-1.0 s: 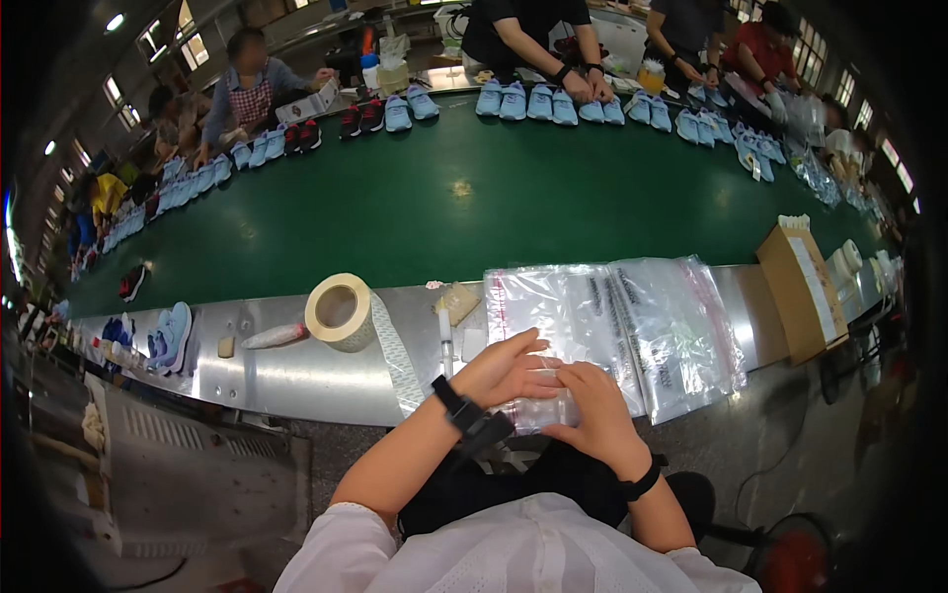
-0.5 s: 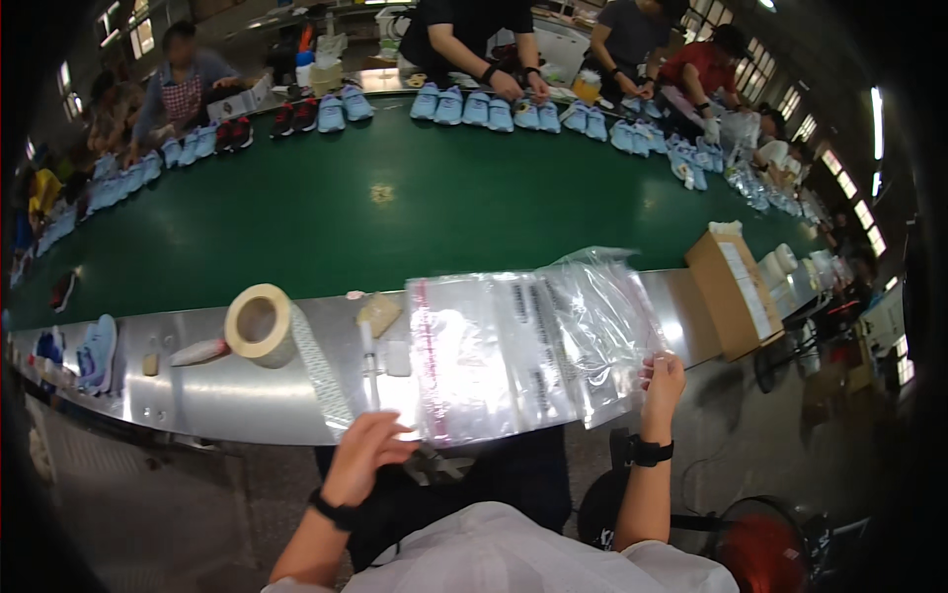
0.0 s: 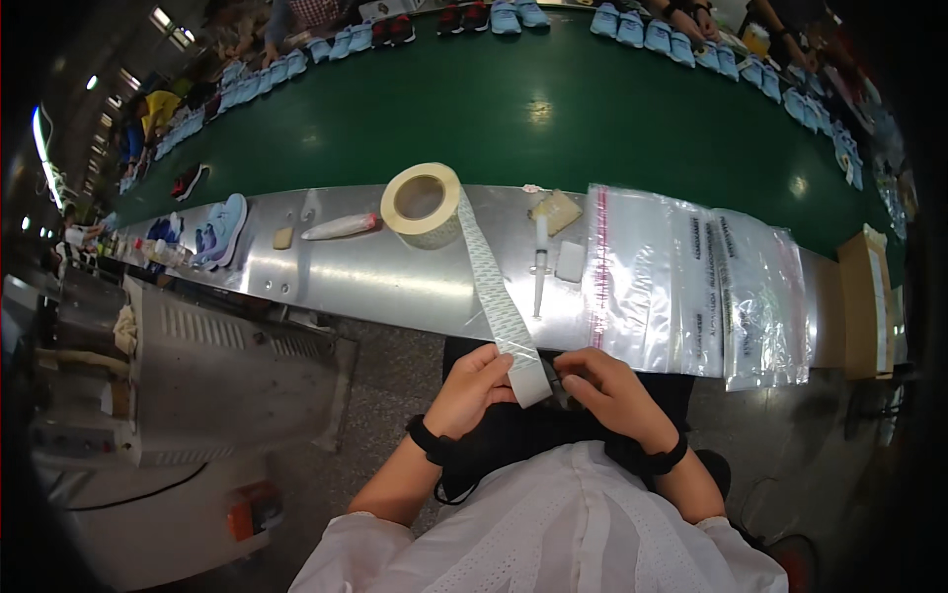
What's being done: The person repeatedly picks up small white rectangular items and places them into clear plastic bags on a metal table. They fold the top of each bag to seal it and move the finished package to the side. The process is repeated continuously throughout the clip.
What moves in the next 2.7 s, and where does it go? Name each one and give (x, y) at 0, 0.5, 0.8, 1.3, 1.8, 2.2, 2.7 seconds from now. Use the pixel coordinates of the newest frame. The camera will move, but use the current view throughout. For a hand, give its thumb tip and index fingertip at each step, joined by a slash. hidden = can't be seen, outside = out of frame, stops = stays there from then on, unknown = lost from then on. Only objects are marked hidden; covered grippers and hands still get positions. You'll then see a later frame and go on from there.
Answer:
clear plastic bag: (655, 282) (655, 282) (655, 282) (655, 282) (660, 268) (655, 271) (753, 275)
white label strip on roll: (492, 289) (488, 242) (493, 255) stops
left hand: (508, 357)/(523, 355) (535, 346)/(533, 334) (526, 324)/(527, 320) (612, 378)/(604, 344) (654, 271)/(666, 279) (629, 265)/(653, 292) (510, 336)/(538, 344)
right hand: (574, 376)/(570, 363) (537, 342)/(538, 345) (579, 348)/(581, 359) (646, 299)/(654, 304) (705, 289)/(699, 300) (650, 347)/(663, 316) (783, 320)/(777, 324)

